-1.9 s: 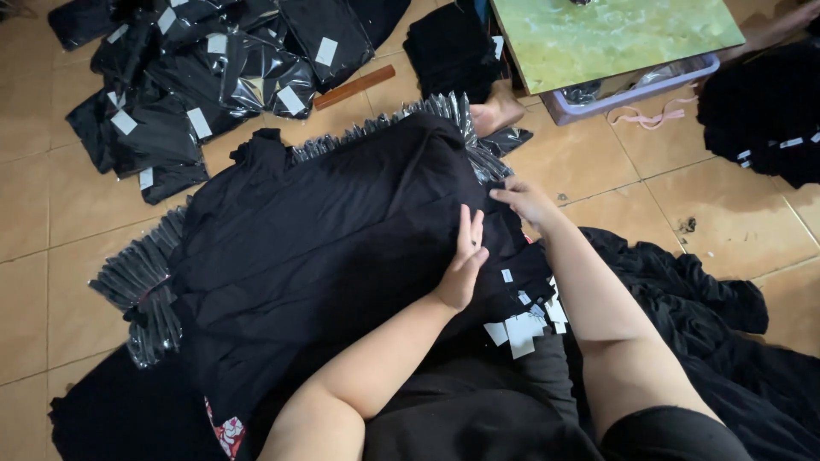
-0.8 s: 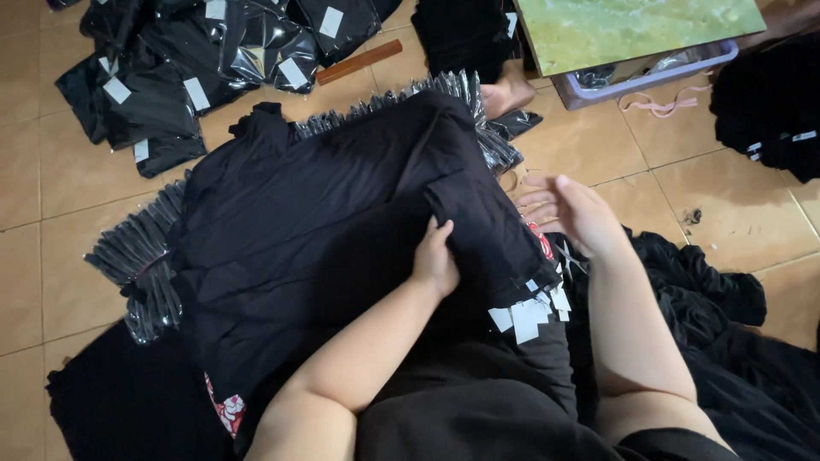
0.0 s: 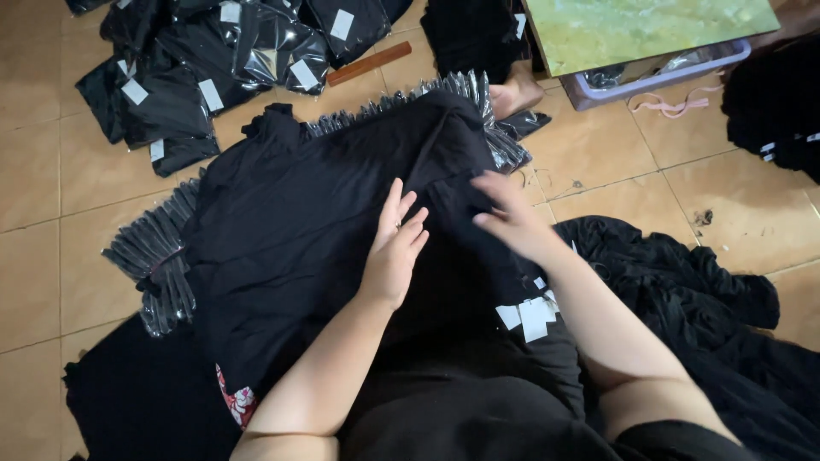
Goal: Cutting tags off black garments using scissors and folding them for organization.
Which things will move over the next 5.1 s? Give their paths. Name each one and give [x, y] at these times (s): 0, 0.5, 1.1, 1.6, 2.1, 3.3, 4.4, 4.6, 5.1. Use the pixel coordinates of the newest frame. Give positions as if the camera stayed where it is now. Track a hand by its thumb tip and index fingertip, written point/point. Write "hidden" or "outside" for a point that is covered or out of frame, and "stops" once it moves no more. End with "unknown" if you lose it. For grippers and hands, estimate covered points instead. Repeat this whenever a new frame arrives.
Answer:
black long-sleeved shirt with white tag: [372, 284] [342, 285] [276, 314] [271, 310] [346, 283] [360, 287] [308, 198] [336, 265] [340, 285]
left hand: [420, 223]/[394, 182] [464, 230]/[452, 218] [239, 315]/[239, 289] [226, 305]/[215, 292] [290, 288]/[252, 262] [320, 289]/[267, 266] [243, 249]/[254, 216] [286, 303]/[312, 295] [324, 288]/[311, 255]
right hand: [479, 226]/[480, 183] [457, 275]/[454, 259] [399, 268]/[380, 262] [316, 287]/[324, 258] [418, 227]/[427, 192] [422, 252]/[425, 217] [438, 169]/[430, 161] [457, 245]/[446, 247] [333, 222]/[331, 220]

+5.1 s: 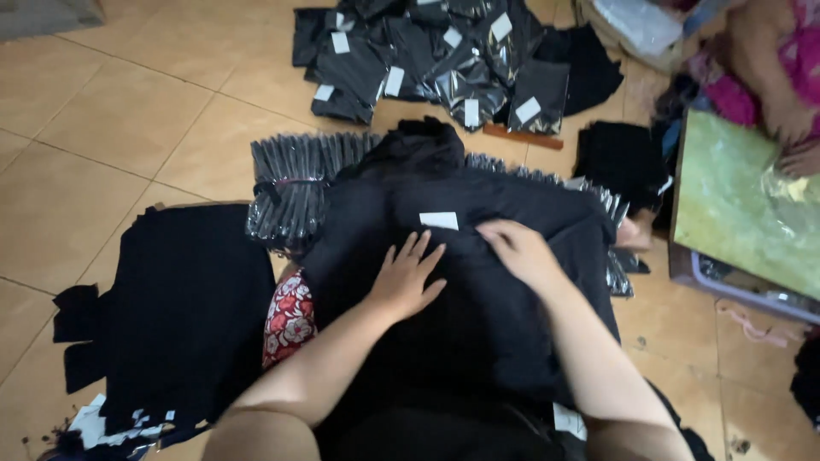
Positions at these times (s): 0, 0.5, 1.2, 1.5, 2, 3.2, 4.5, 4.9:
black long-sleeved shirt with white tag: [468, 288] [440, 281] [469, 289] [503, 311] outside [693, 381] stops
black long-sleeved shirt with white tag: [539, 220] [539, 220] [539, 220] [539, 220] [539, 220] [490, 292] [474, 283] [471, 282]
left hand: [438, 283]/[443, 250] [436, 289]/[426, 247] [437, 259]/[409, 255] [441, 265]/[468, 269] [462, 265]/[495, 273] [370, 347]/[351, 329] [351, 335]/[343, 338] [352, 339]/[321, 344]
right hand: [486, 236]/[481, 233] [462, 212]/[463, 201] [448, 279]/[453, 274] [459, 283]/[463, 275] [700, 337]/[682, 332] [623, 392]/[632, 381] [458, 334]/[455, 327] [458, 333]/[460, 328]

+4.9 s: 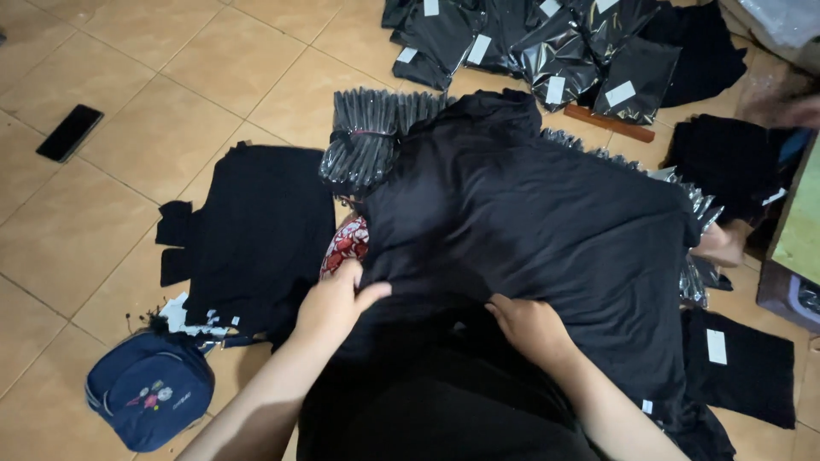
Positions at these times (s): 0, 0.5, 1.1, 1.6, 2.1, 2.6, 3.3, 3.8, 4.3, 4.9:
black long-sleeved shirt with white tag: [512, 243] [514, 252] [511, 263] [505, 269] [501, 262] [520, 250] [511, 243] [509, 245] [514, 257] [516, 269]
left hand: [388, 291]/[359, 291] [353, 311]/[342, 316] [299, 336]/[279, 345] [283, 390]/[282, 388] [401, 110]/[416, 106] [408, 213]/[394, 198] [393, 211]/[381, 216] [387, 214]/[376, 222] [381, 220]/[375, 223] [382, 229]/[376, 222]
right hand: [492, 309]/[495, 306] [492, 315]/[499, 317] [535, 339]/[513, 314] [705, 429]/[695, 395] [725, 305]/[713, 303] [708, 301]/[708, 282] [676, 286]/[677, 295] [677, 311]/[669, 318] [711, 329]/[703, 335] [707, 362]/[694, 367]

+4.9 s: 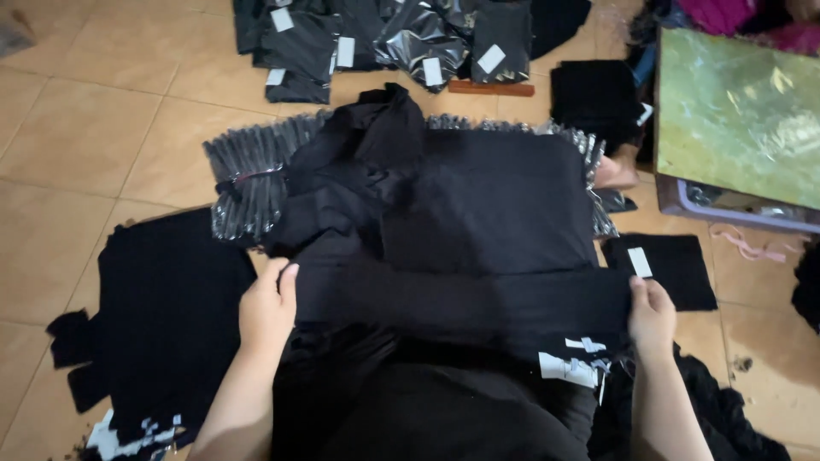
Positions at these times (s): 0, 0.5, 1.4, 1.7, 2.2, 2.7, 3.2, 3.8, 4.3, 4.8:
black long-sleeved shirt with white tag: [442, 262] [445, 266] [453, 255] [446, 260] [420, 271] [419, 252] [418, 249] [430, 245] [445, 237] [442, 239]
left hand: [296, 270]/[289, 264] [290, 277]/[297, 283] [308, 276]/[301, 279] [300, 273]/[294, 270] [342, 261]/[327, 227] [344, 266]/[305, 231] [323, 267]/[311, 263] [311, 273]/[312, 268] [428, 261]/[434, 232] [429, 282]/[430, 220]
right hand: [634, 283]/[626, 290] [630, 291]/[623, 296] [632, 286]/[625, 295] [625, 294]/[624, 302] [439, 245]/[439, 233] [467, 82]/[464, 81] [530, 47]/[514, 41] [625, 274]/[609, 259] [586, 254]/[583, 253] [568, 257]/[581, 251]

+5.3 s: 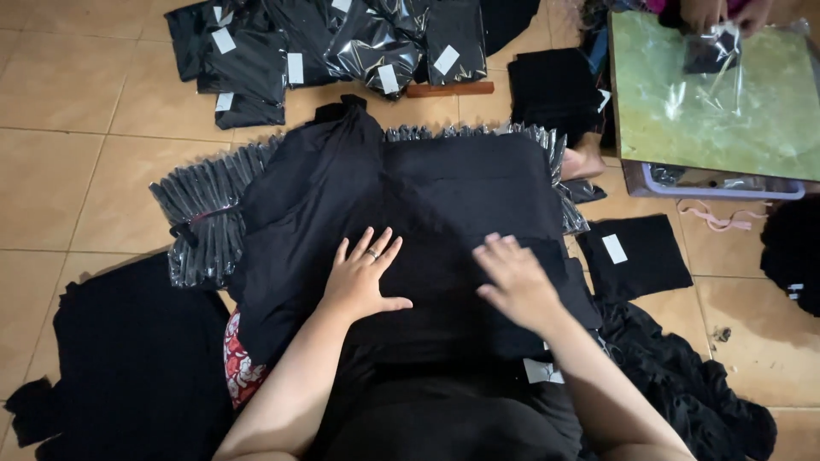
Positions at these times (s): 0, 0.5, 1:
right hand: [483, 287]/[481, 248] [571, 273]/[562, 249] [594, 336]/[592, 337]

